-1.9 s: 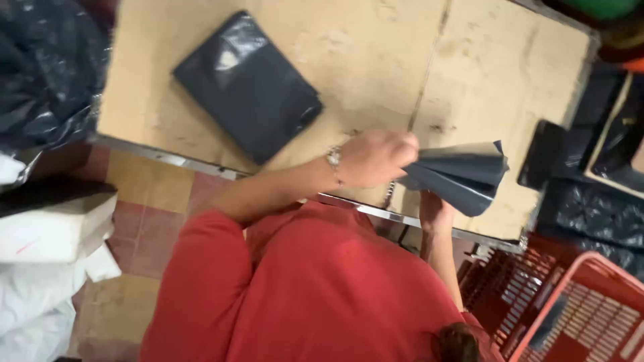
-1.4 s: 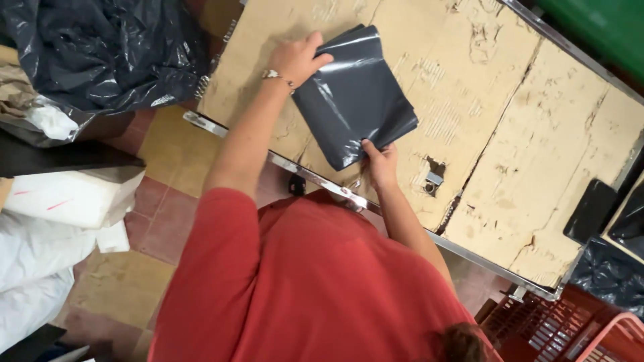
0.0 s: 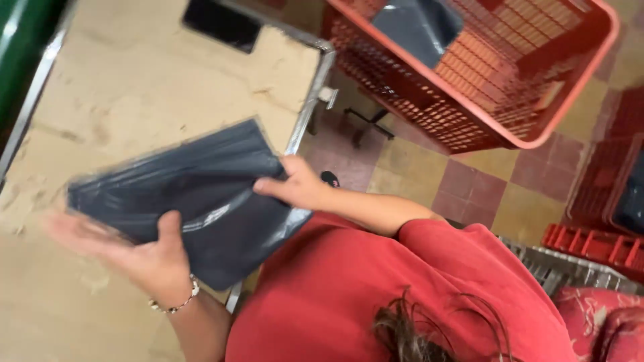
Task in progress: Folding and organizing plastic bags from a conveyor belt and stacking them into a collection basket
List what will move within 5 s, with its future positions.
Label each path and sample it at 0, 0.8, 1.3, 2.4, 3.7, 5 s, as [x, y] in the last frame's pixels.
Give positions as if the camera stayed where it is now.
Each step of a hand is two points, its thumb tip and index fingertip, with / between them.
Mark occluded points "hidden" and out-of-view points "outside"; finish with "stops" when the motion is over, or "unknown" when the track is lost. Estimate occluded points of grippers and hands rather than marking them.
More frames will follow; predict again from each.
folded black plastic bag bundle: [196, 201] [473, 87] [473, 85] hidden hidden hidden
left hand: [171, 212]/[51, 228] [295, 121]/[299, 119] [290, 122]/[294, 119] [197, 304]/[197, 295] [99, 281]/[93, 277] [44, 337]/[67, 331]
right hand: [257, 185]/[252, 174] [490, 82]/[490, 85] [493, 86]/[495, 86] [179, 187]/[163, 172] [146, 168]/[141, 166] [209, 158]/[213, 157]

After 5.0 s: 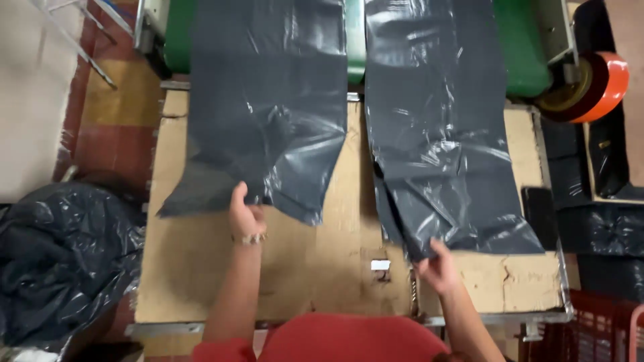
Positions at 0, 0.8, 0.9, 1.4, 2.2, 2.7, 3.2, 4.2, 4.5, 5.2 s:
black plastic bag bundle: [267, 106] [245, 232] [256, 208] [269, 178] [264, 172] [270, 180] [273, 218] [297, 236] [292, 238] [276, 246]
black plastic bag bundle: [443, 126] [447, 151] [447, 151] [447, 151] [447, 151] [447, 151] [447, 151] [447, 151] [447, 151] [401, 179]
left hand: [249, 177]/[250, 186] [191, 212]/[200, 183] [204, 193]/[192, 177] [202, 259]/[198, 262] [300, 206]/[288, 181] [219, 156]/[252, 155] [206, 186]/[192, 178] [240, 209]/[261, 216] [246, 224]/[237, 230] [406, 186]/[395, 170]
right hand: [430, 240]/[425, 239] [362, 227]/[353, 210] [339, 172]/[342, 169] [343, 177]/[345, 172] [315, 105]/[337, 92] [317, 115]/[317, 95] [343, 244]/[336, 241] [315, 257]/[310, 262] [334, 259]/[326, 260] [491, 186]/[510, 175]

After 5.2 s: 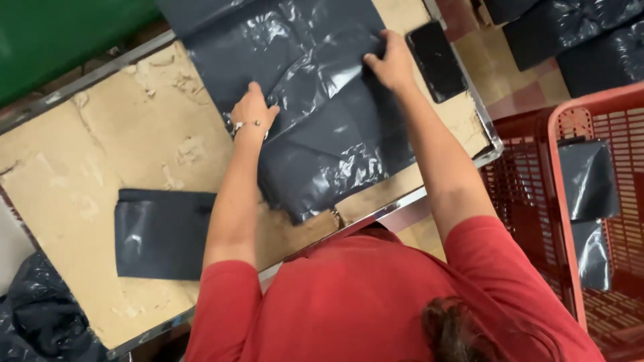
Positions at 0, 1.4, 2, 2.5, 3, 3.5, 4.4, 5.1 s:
black plastic bag bundle: [302, 90] [304, 100] [304, 111] [311, 119] [349, 207] [303, 111] [307, 99] [322, 153]
left hand: [277, 107]/[257, 96] [290, 185]/[285, 163] [261, 196]/[267, 174] [289, 209]/[275, 208] [264, 258]/[254, 247] [212, 100]/[203, 104] [242, 109]/[257, 99] [270, 214]/[255, 191]
right hand: [367, 56]/[383, 30] [370, 87]/[410, 62] [380, 96]/[379, 84] [434, 82]/[439, 65] [500, 155]/[496, 137] [339, 36]/[357, 14] [349, 29]/[357, 23] [423, 114]/[396, 131]

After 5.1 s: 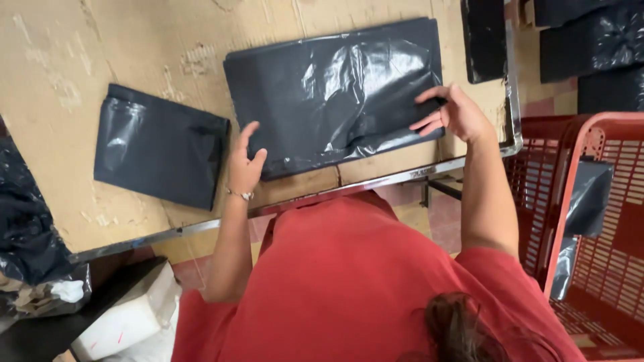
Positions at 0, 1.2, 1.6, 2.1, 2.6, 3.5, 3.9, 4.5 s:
black plastic bag bundle: [337, 98] [368, 116] [402, 99] [410, 101] [191, 169] [83, 175] [116, 165] [133, 154]
left hand: [264, 150]/[255, 121] [351, 207]/[341, 198] [356, 74]/[353, 88] [389, 81]/[379, 76] [161, 178]/[143, 183] [32, 158]/[87, 138] [108, 154]/[100, 147] [144, 128]/[103, 114]
right hand: [453, 82]/[417, 95] [356, 187]/[347, 163] [420, 147]/[410, 148] [420, 135]/[412, 139] [278, 159]/[282, 135] [202, 146]/[206, 136] [202, 151]/[214, 130] [170, 220]/[156, 181]

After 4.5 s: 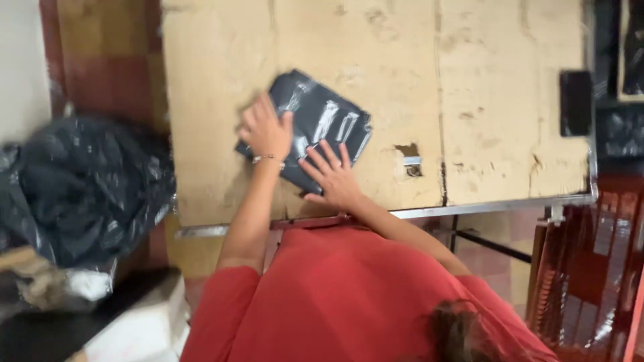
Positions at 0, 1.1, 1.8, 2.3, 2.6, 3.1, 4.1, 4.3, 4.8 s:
black plastic bag bundle: [307, 129] outside [624, 257] outside stops
black plastic bag bundle: hidden hidden hidden hidden outside outside [315, 184] [289, 107] [294, 90]
black plastic bag bundle: hidden hidden hidden hidden outside outside [458, 55] stops
left hand: [290, 115]/[263, 95] [525, 182]/[522, 181] [467, 175]/[467, 172] [369, 93]/[369, 94] [313, 18]/[309, 22] outside/[281, 4] [241, 236]/[243, 235] [261, 102]/[247, 57] [225, 168]/[219, 175]
right hand: [301, 199]/[298, 161] outside [617, 280]/[617, 298] [517, 109]/[522, 109] [456, 25]/[449, 24] [481, 2]/[466, 8] [382, 211]/[382, 210] [366, 102]/[369, 99] [369, 99]/[370, 94]

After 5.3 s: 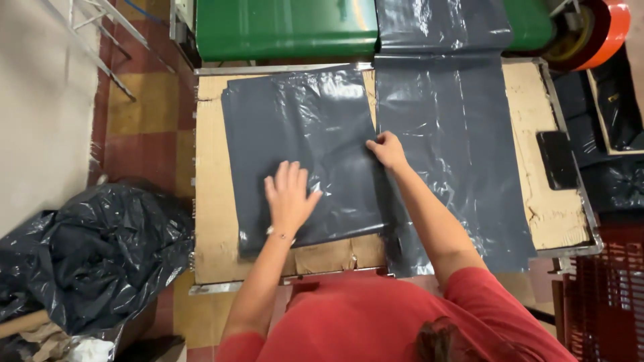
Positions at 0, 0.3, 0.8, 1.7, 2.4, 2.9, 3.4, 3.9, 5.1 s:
black plastic bag bundle: [305, 159] [307, 155] [318, 183] [316, 199] [331, 207] [285, 210] stops
black plastic bag bundle: [450, 131] [450, 131] [450, 131] [450, 131] [450, 131] [429, 190] [430, 175] [428, 165] [470, 184]
left hand: [318, 195]/[304, 172] [339, 192]/[332, 169] [256, 138]/[291, 147] [277, 253]/[279, 248] [276, 197]/[278, 202] [407, 223]/[406, 207] [473, 232]/[472, 238] [469, 258]/[459, 234] [445, 190]/[426, 177]
right hand: [366, 143]/[375, 141] [345, 114]/[358, 120] [350, 140]/[354, 136] [347, 240]/[333, 223] [366, 229]/[361, 235] [522, 219]/[531, 218] [502, 207]/[532, 206] [509, 205]/[518, 201] [643, 203]/[635, 204]

